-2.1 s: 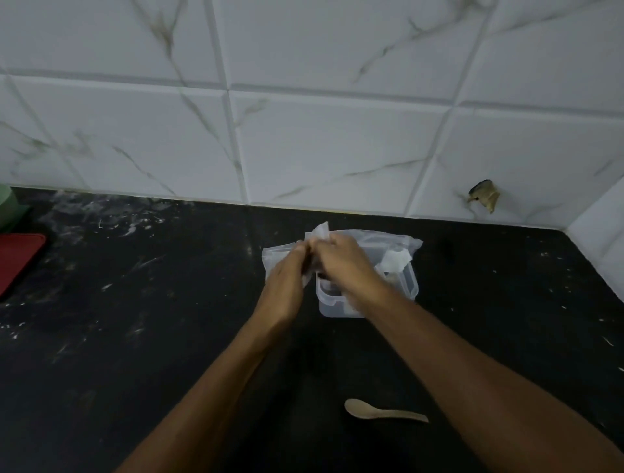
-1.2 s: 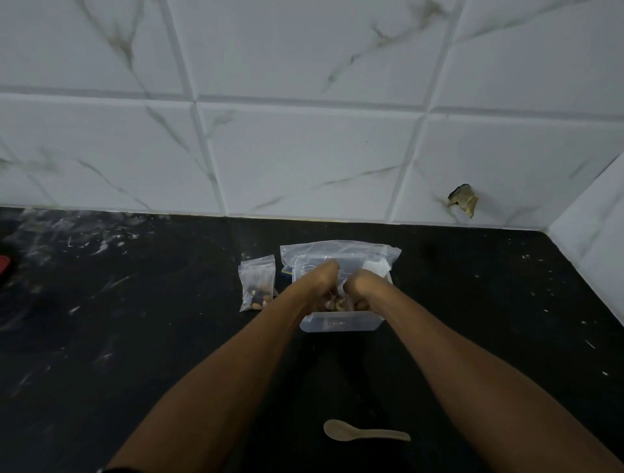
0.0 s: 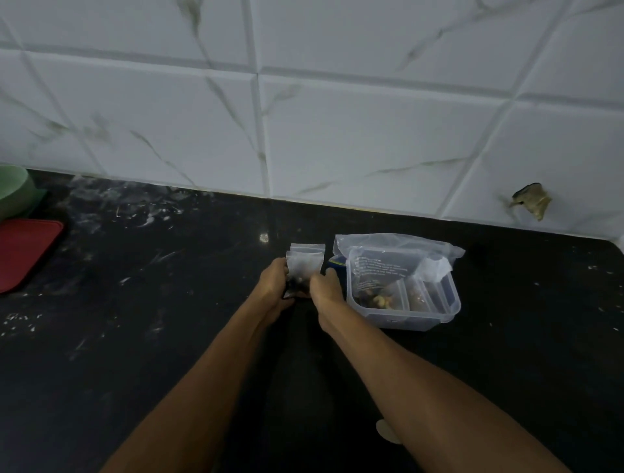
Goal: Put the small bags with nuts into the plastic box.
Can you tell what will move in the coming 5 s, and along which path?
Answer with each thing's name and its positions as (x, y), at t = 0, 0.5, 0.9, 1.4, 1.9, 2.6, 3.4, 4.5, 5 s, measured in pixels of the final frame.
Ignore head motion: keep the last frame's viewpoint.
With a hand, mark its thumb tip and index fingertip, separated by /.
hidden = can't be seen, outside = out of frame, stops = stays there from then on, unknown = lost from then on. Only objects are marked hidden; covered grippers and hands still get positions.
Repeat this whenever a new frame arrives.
small zip bag of nuts: (303, 269) (301, 260) (393, 258) (387, 293) stops
small zip bag of nuts: hidden (321, 266) (321, 266) (321, 266) (321, 266) (308, 264) (301, 265) (382, 285) (378, 289)
left hand: (288, 265)/(302, 272) (286, 254)/(314, 261) (385, 238)/(400, 256) (394, 244)/(371, 272) (398, 236)/(377, 265) (277, 220)/(304, 254) (278, 235)/(315, 257) (397, 231)/(380, 278) (394, 232)/(396, 279)
right hand: (308, 276)/(320, 270) (292, 262)/(290, 266) (385, 249)/(387, 264) (391, 277)/(386, 282) (392, 277)/(386, 281) (309, 262)/(303, 264) (295, 255)/(282, 262) (380, 239)/(367, 278) (375, 238)/(363, 281)

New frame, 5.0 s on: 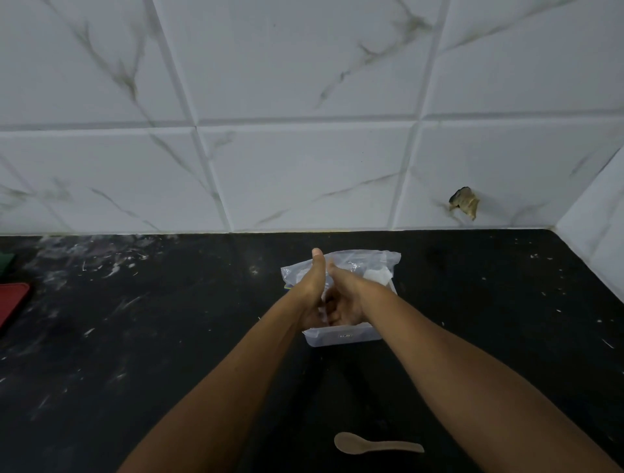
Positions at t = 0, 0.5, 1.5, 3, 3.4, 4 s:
small zip bag of nuts: (325, 304) (320, 241) stops
clear plastic box: (345, 314) (345, 314) (344, 301) (341, 245) stops
left hand: (325, 250)/(340, 292) (300, 248)/(313, 268) (285, 285)/(320, 288) (280, 244)/(295, 256) (285, 337)/(308, 340) (299, 395)/(323, 391)
right hand: (317, 257)/(316, 299) (360, 252)/(350, 276) (405, 282)/(380, 290) (395, 245)/(392, 249) (373, 354)/(371, 337) (376, 450)/(364, 429)

